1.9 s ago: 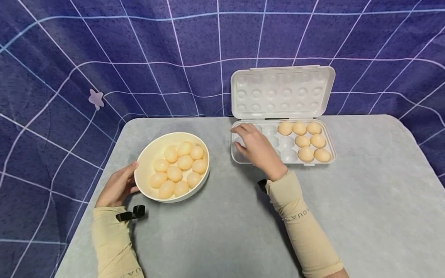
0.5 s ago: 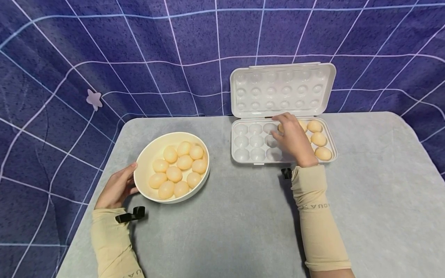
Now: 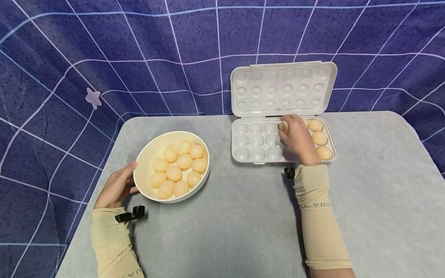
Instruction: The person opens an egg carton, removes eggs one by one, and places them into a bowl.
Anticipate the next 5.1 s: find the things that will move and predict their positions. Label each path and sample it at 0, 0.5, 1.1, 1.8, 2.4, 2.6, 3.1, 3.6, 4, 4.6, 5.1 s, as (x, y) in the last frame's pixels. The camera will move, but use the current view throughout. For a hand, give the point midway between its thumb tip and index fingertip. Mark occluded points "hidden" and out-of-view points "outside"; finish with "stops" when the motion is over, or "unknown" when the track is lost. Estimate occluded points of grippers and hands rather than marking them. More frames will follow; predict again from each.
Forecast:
light brown egg: (284, 127) (285, 126) (284, 127) (285, 122) (277, 117) (269, 117) (240, 122) (213, 133) (194, 149) (183, 163) (183, 166)
right hand: (276, 125) (279, 124) (279, 125) (280, 119) (272, 114) (262, 114) (234, 119) (206, 131) (187, 147) (176, 164) (177, 165)

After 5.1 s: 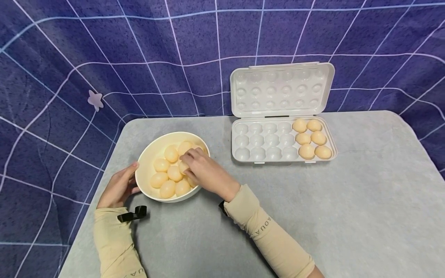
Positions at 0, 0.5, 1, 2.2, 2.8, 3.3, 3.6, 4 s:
right hand: (178, 165) (187, 157) (211, 149) (275, 127) (299, 131) (297, 135) (297, 136) (297, 132)

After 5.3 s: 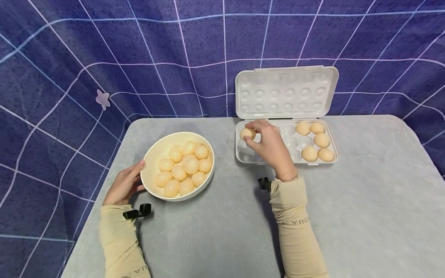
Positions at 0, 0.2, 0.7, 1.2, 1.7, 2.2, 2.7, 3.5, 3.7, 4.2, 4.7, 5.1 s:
light brown egg: (248, 134) (245, 135) (226, 141) (207, 152) (198, 159) (189, 165) stops
right hand: (241, 132) (237, 133) (219, 140) (199, 151) (190, 158) (181, 165) (183, 164) (233, 141) (243, 136) (261, 131) (281, 126) (289, 126)

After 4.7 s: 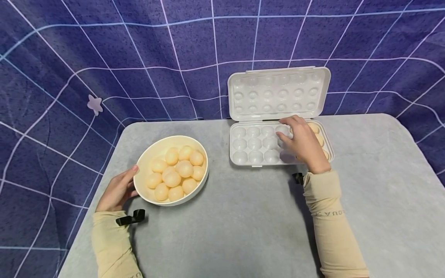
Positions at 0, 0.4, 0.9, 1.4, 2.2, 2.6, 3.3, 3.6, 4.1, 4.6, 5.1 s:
light brown egg: (296, 129) (296, 129) (295, 130) (296, 129) (296, 128) (295, 124) (281, 122) (277, 122) (258, 118) (234, 126) (216, 135)
right hand: (274, 127) (283, 127) (288, 129) (292, 129) (294, 125) (292, 120) (278, 119) (274, 119) (254, 116) (230, 123) (211, 133)

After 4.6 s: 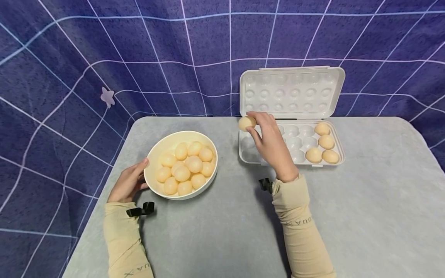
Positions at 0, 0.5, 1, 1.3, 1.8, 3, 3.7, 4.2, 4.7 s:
light brown egg: (247, 124) (229, 132) (211, 144) (204, 147) (196, 151) stops
right hand: (242, 120) (224, 129) (205, 143) (199, 147) (192, 151) (203, 147) (239, 144) (262, 143) (281, 143)

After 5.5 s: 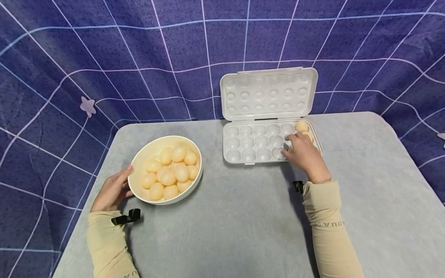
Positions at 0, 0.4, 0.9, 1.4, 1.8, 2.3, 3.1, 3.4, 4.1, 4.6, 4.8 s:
light brown egg: hidden (292, 150) (293, 150) (293, 145) (281, 142) (248, 136) (204, 145) (194, 148) (183, 151) (178, 155) (177, 156)
right hand: (280, 146) (283, 150) (287, 148) (283, 143) (272, 140) (238, 134) (194, 143) (184, 146) (175, 149) (170, 154) (171, 153)

